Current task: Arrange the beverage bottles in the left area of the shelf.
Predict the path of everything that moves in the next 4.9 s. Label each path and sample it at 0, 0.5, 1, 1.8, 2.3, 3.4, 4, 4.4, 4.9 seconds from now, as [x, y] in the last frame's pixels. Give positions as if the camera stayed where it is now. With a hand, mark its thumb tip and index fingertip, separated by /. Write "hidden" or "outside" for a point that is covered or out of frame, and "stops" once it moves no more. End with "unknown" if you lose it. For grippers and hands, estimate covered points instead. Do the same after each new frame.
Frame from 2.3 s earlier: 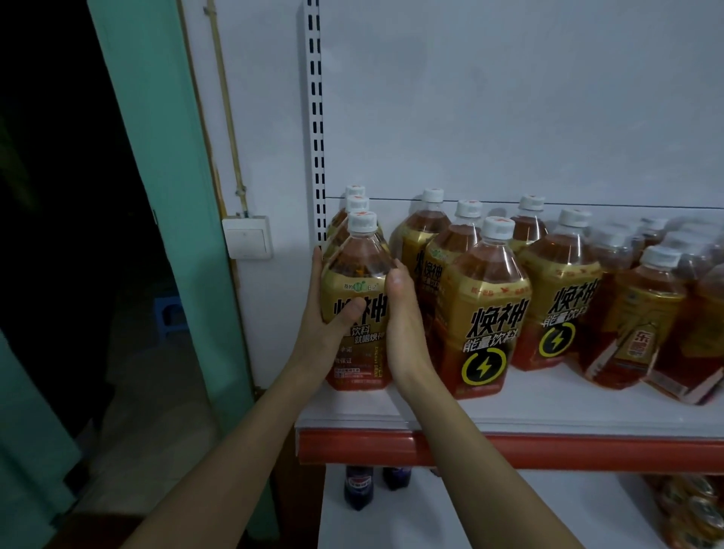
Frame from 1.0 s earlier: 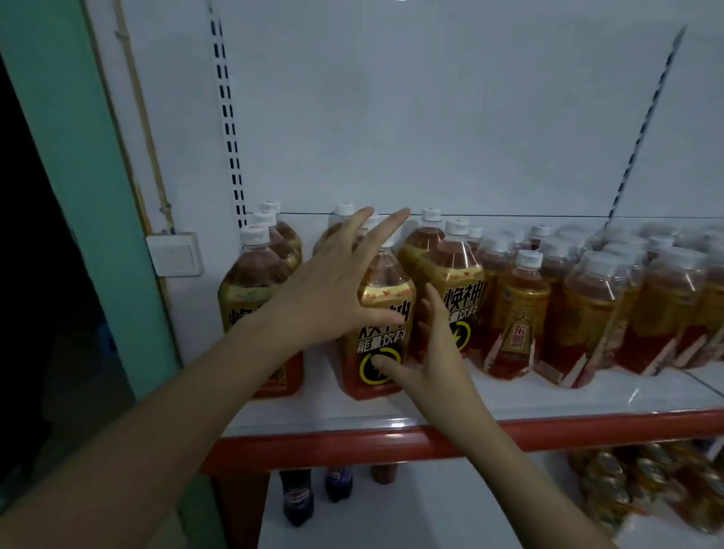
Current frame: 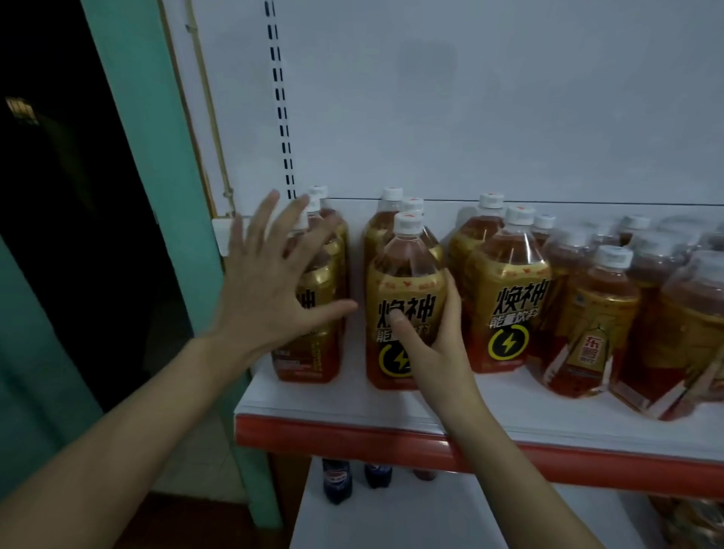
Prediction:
large energy drink bottle with lightning logo: [405, 308] [378, 311] [385, 312] [386, 314] [392, 323] [386, 313] [388, 308] [377, 307] [375, 312]
large gold-label energy drink bottle: [425, 249] [425, 249] [425, 249] [371, 238] [380, 248] stops
left hand: [357, 298]/[333, 212] [364, 317]/[341, 231] [375, 310]/[363, 239] [359, 303]/[343, 230] [305, 192]/[306, 174] [372, 320]/[368, 256] [364, 313]/[371, 265] [373, 315]/[380, 265] [433, 267]/[431, 240]
right hand: [393, 310]/[439, 264] [391, 306]/[426, 267] [422, 264]/[436, 256] [432, 259]/[402, 256] [378, 182]/[389, 217] [398, 254]/[392, 239] [409, 257]/[389, 249] [513, 264]/[511, 240] [502, 223]/[531, 198]

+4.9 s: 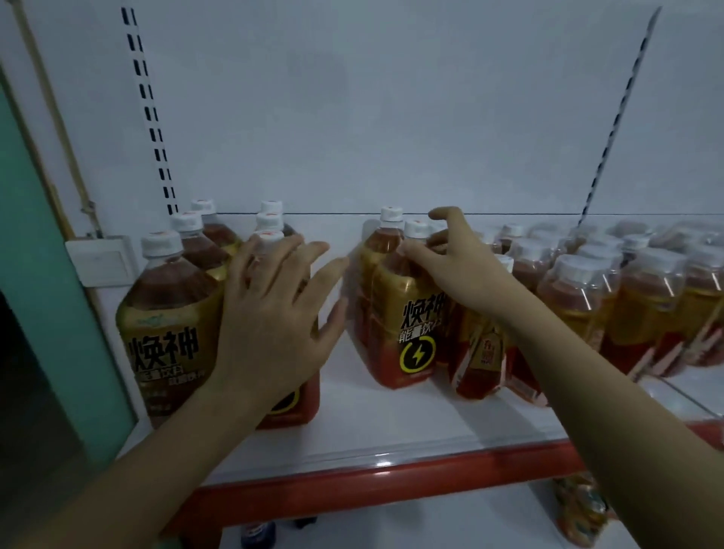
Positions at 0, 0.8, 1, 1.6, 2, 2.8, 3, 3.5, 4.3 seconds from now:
large energy drink bottle with lightning logo: [379, 260] [371, 267] [355, 277] [340, 282] [338, 279] [333, 239] stops
large energy drink bottle with lightning logo: [408, 311] [408, 311] [408, 311] [408, 311] [408, 311] [390, 305] [352, 299] [351, 301] [358, 286]
left hand: [335, 289]/[331, 258] [337, 202]/[331, 179] [313, 221]/[301, 199] [299, 237]/[307, 229] [294, 227]/[304, 226] [314, 235]/[289, 250] [317, 234]/[286, 254] [317, 191]/[309, 191] [490, 331]/[482, 271]
right hand: [400, 237]/[426, 212] [370, 219]/[383, 218] [351, 215]/[367, 215] [331, 217]/[350, 222] [331, 220]/[349, 220] [376, 248]/[382, 235] [346, 241]/[358, 237] [338, 234]/[349, 208] [487, 277]/[494, 245]

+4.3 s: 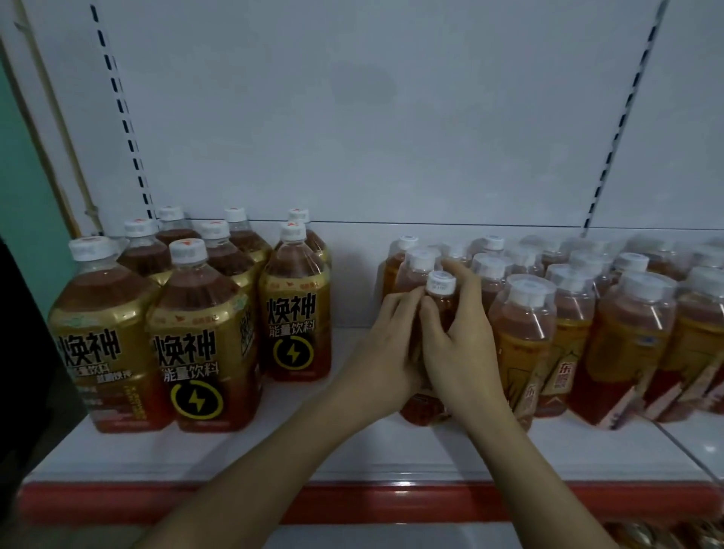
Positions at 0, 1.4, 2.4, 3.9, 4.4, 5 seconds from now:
small amber bottle with white cap: [433, 349] [292, 356] [349, 359] [391, 335] stops
small amber bottle with white cap: [396, 272] [396, 272] [396, 272] [396, 272] [369, 263] [332, 271]
left hand: [431, 353]/[430, 287] [280, 338]/[298, 256] [363, 373]/[373, 290] [420, 388]/[361, 292] [410, 378]/[386, 297] [410, 381]/[387, 298]
right hand: [429, 294]/[441, 260] [278, 393]/[305, 334] [350, 405]/[359, 350] [410, 197]/[403, 197] [373, 237]/[379, 236] [347, 211]/[355, 211]

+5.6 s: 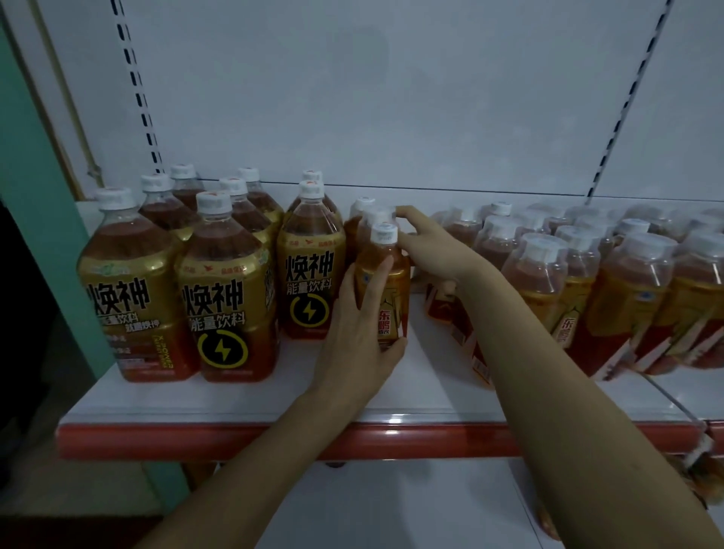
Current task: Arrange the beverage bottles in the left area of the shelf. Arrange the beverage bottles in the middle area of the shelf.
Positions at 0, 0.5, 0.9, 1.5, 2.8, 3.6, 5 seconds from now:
small amber bottle with white cap: [382, 289] [382, 293] [377, 293] [379, 294] [366, 309] stops
small amber bottle with clear cup lid: [452, 266] [452, 266] [452, 266] [452, 266] [463, 257] [423, 257] [405, 253]
small amber bottle with clear cup lid: [489, 260] [489, 260] [489, 260] [489, 260] [489, 260] [473, 274] [450, 268]
left hand: [406, 336]/[391, 253] [396, 345]/[370, 260] [389, 341]/[364, 260] [389, 335]/[361, 262] [482, 238]/[495, 207] [433, 243]/[450, 219] [409, 228]/[420, 199]
right hand: [385, 229]/[382, 221] [406, 285]/[398, 267] [387, 301]/[381, 272] [425, 312]/[410, 304] [492, 212]/[491, 207] [469, 231]/[472, 221] [458, 230]/[452, 213]

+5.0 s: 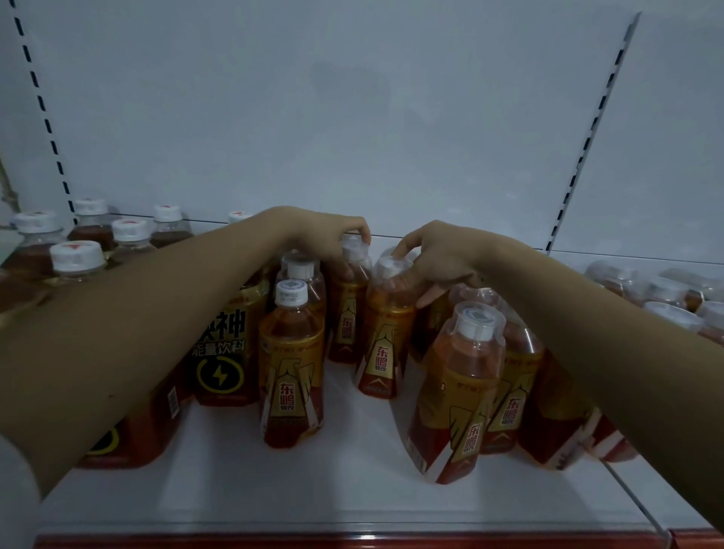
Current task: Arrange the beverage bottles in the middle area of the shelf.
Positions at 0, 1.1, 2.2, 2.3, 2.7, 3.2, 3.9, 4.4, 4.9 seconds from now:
small amber bottle with clear cup lid: [347, 303] hidden [333, 276] [333, 276] [333, 276] hidden hidden hidden hidden
small amber bottle with clear cup lid: [387, 328] [351, 275] stops
small amber bottle with clear cup lid: [458, 394] [458, 394] [360, 364] stops
small amber bottle with clear cup lid: [511, 383] [511, 383] [511, 383] [511, 383] [511, 383] [509, 377] [492, 369] [480, 372] [480, 372]
small amber bottle with clear cup lid: hidden [464, 327] [464, 327] [464, 327] [464, 327] [464, 327] [487, 286] [487, 286] [480, 296]
left hand: [349, 277]/[365, 246] [348, 272]/[351, 240] [323, 413]/[259, 332] [331, 413]/[259, 332] [323, 408]/[262, 339] [549, 405]/[480, 303] [519, 388]/[484, 292] [439, 253]/[441, 230] [432, 271]/[449, 266]
right hand: [394, 287]/[392, 266] [545, 303]/[550, 290] [342, 421]/[372, 379] [344, 426]/[377, 372] [366, 406]/[395, 369] [494, 286]/[498, 253] [473, 285]/[474, 281] [463, 255]/[473, 251] [460, 285]/[463, 280]

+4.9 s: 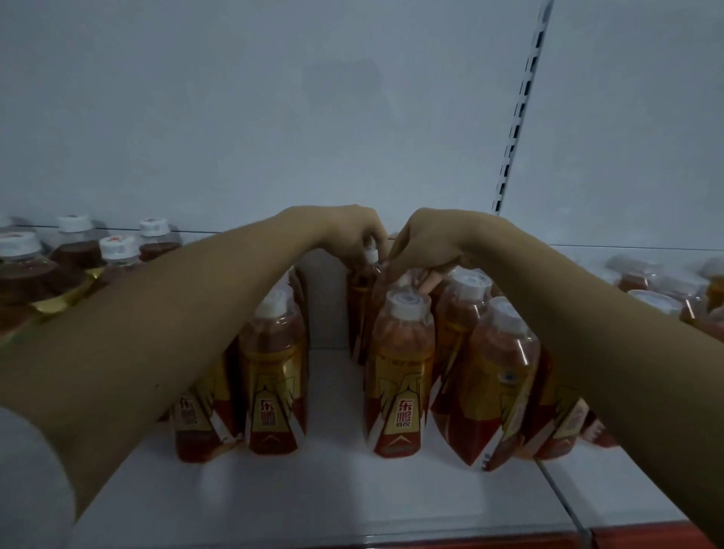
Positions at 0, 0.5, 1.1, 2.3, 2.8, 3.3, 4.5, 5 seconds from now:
small amber bottle with clear cup lid: [399, 376] [399, 376] [399, 376] [399, 376] [399, 375] [338, 373] [382, 394] [382, 394]
small amber bottle with clear cup lid: [390, 297] [340, 334] [338, 335] [335, 318] [335, 318] [335, 318] [335, 318] hidden
small amber bottle with clear cup lid: [362, 303] [322, 285] [320, 287] hidden [332, 265] [332, 265] [332, 265] hidden
left hand: [364, 270]/[379, 265] [329, 267]/[337, 254] [329, 264]/[336, 256] [319, 181]/[333, 176] [312, 401]/[299, 327] [322, 404]/[313, 345] [451, 328]/[460, 266] [446, 244]/[447, 219]
right hand: [384, 285]/[393, 278] [325, 280]/[350, 267] [319, 286]/[339, 272] [316, 248]/[350, 219] [381, 421]/[435, 345] [327, 424]/[361, 345] [497, 436]/[526, 380] [482, 240]/[481, 222]

